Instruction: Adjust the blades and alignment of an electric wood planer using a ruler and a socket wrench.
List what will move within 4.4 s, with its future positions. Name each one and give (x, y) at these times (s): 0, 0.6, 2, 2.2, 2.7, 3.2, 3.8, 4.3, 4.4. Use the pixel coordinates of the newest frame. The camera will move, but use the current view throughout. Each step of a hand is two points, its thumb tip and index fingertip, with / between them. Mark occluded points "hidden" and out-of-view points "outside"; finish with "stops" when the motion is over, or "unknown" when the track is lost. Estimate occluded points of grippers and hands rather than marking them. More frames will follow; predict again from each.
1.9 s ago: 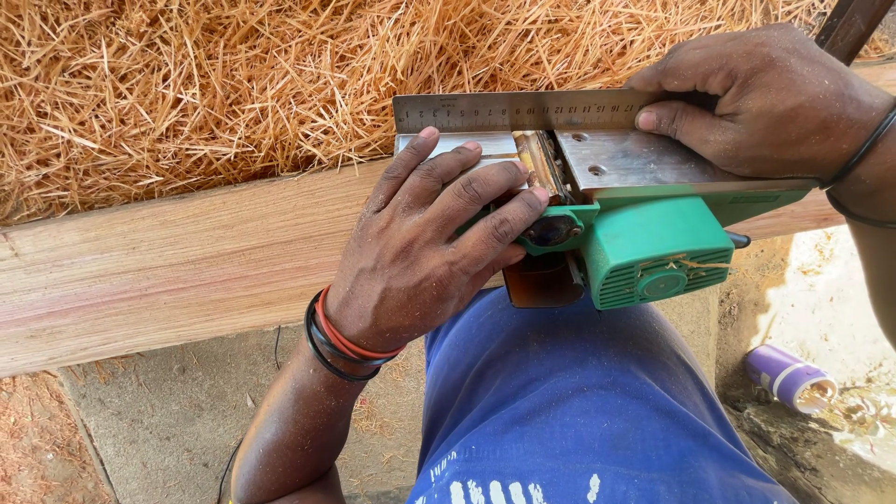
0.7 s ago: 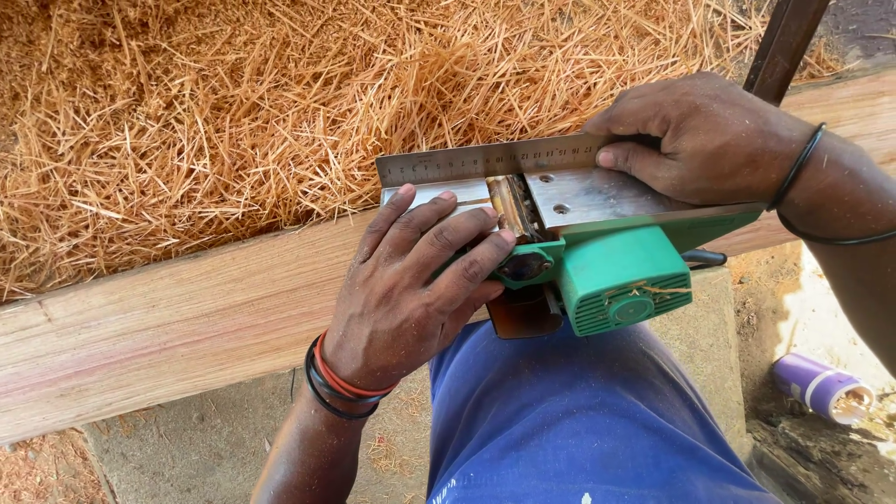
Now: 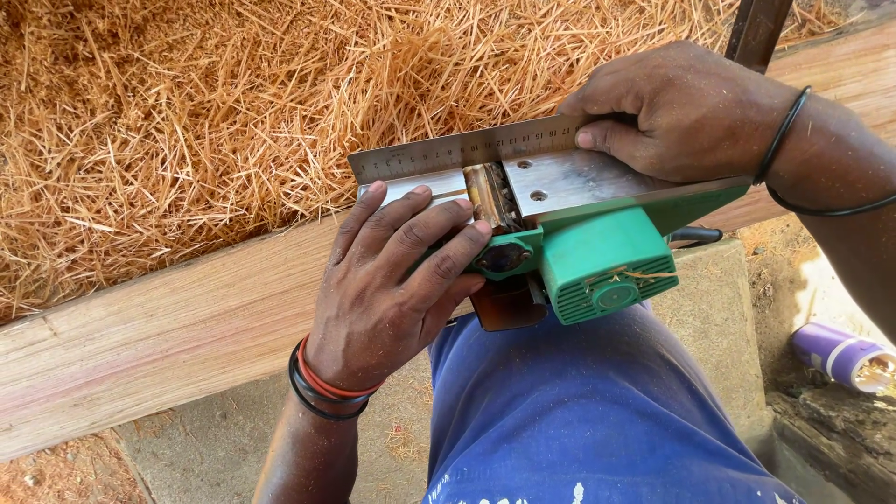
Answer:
steel try square ruler with black handle: (553, 134) (577, 171) (576, 179) (576, 177) (575, 176) (577, 175) stops
right hand: (586, 145)/(569, 122) (623, 186)/(602, 154) (618, 197)/(601, 160) (619, 196)/(600, 156) (617, 191)/(600, 159) stops

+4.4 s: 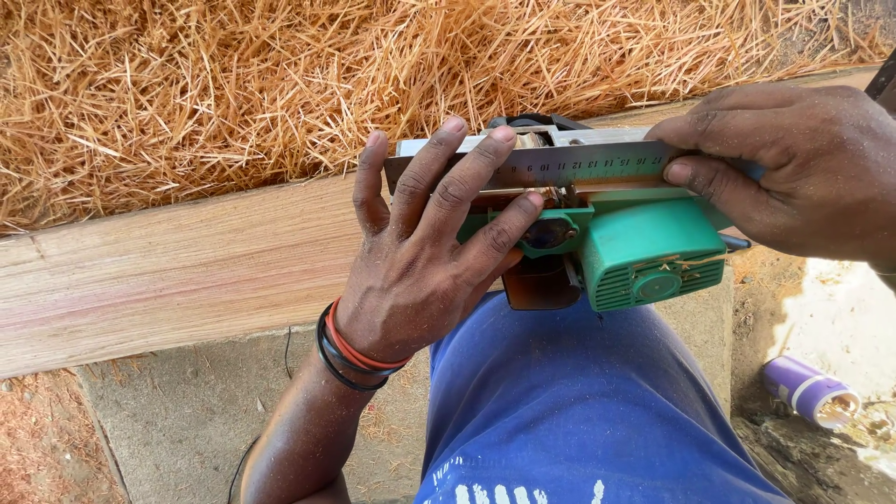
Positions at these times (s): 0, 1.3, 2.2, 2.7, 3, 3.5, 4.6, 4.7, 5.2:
green electric wood planer: (605, 203) (621, 195) (622, 205) (591, 191) (578, 188) (581, 192) (584, 186) (586, 192) (579, 184)
steel try square ruler with black handle: (630, 162) outside (767, 3) stops
metal T-handle socket wrench: hidden (843, 123) (876, 126) (593, 178) (589, 176) (589, 181) (588, 185) (584, 181) (611, 205)
left hand: (511, 246)/(541, 201) (525, 247)/(525, 169) (551, 267)/(543, 213) (522, 247)/(536, 211) (517, 243)/(528, 215) (523, 244)/(526, 219) (526, 241)/(533, 214) (527, 245)/(535, 215) (518, 237)/(526, 214)
right hand: (676, 171)/(659, 141) (770, 31)/outside (866, 136)/(868, 156) (648, 147)/(571, 141) (614, 139)/(556, 136) (616, 144)/(561, 135) (620, 161)/(579, 147) (601, 148)/(570, 134) (639, 173)/(578, 152)

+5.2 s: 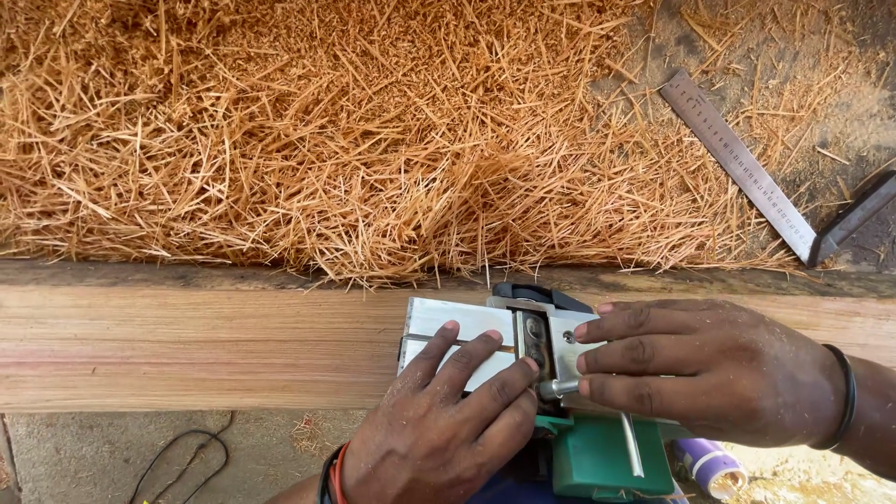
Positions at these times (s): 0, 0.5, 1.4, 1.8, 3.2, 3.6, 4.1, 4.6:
metal T-handle socket wrench: (595, 391) (596, 386) (593, 389) (594, 387) (596, 325) (588, 326) (580, 321) (577, 321)
right hand: (634, 422)/(585, 383) (634, 410)/(582, 378) (593, 428)/(569, 368) (587, 432)/(567, 360) (622, 327)/(579, 314) (618, 325)/(571, 314) (602, 336)/(570, 299) (614, 326)/(567, 297)

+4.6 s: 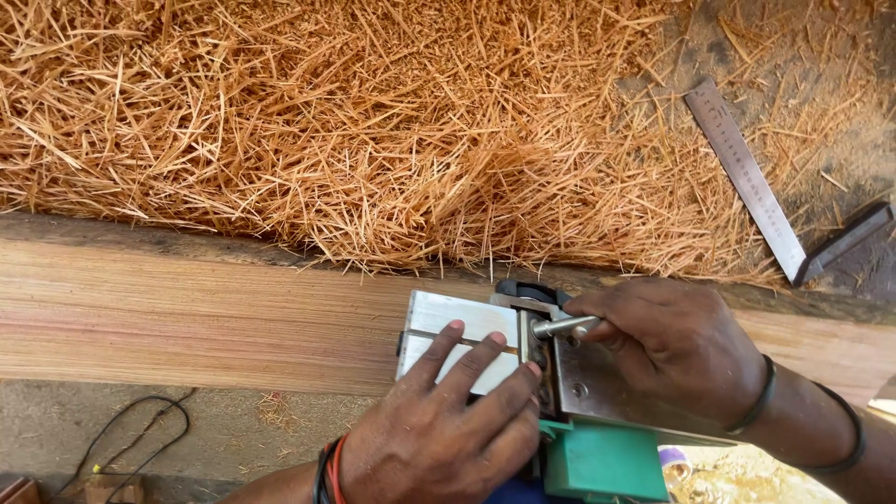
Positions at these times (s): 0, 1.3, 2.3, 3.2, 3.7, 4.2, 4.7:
metal T-handle socket wrench: (575, 325) (587, 361) (588, 359) (585, 360) (578, 360) stops
right hand: (616, 335)/(573, 302) (632, 385)/(578, 353) (613, 364)/(568, 314) (586, 391)/(584, 336) (580, 365)/(586, 345) (582, 362)/(588, 350) (588, 362)/(588, 351)

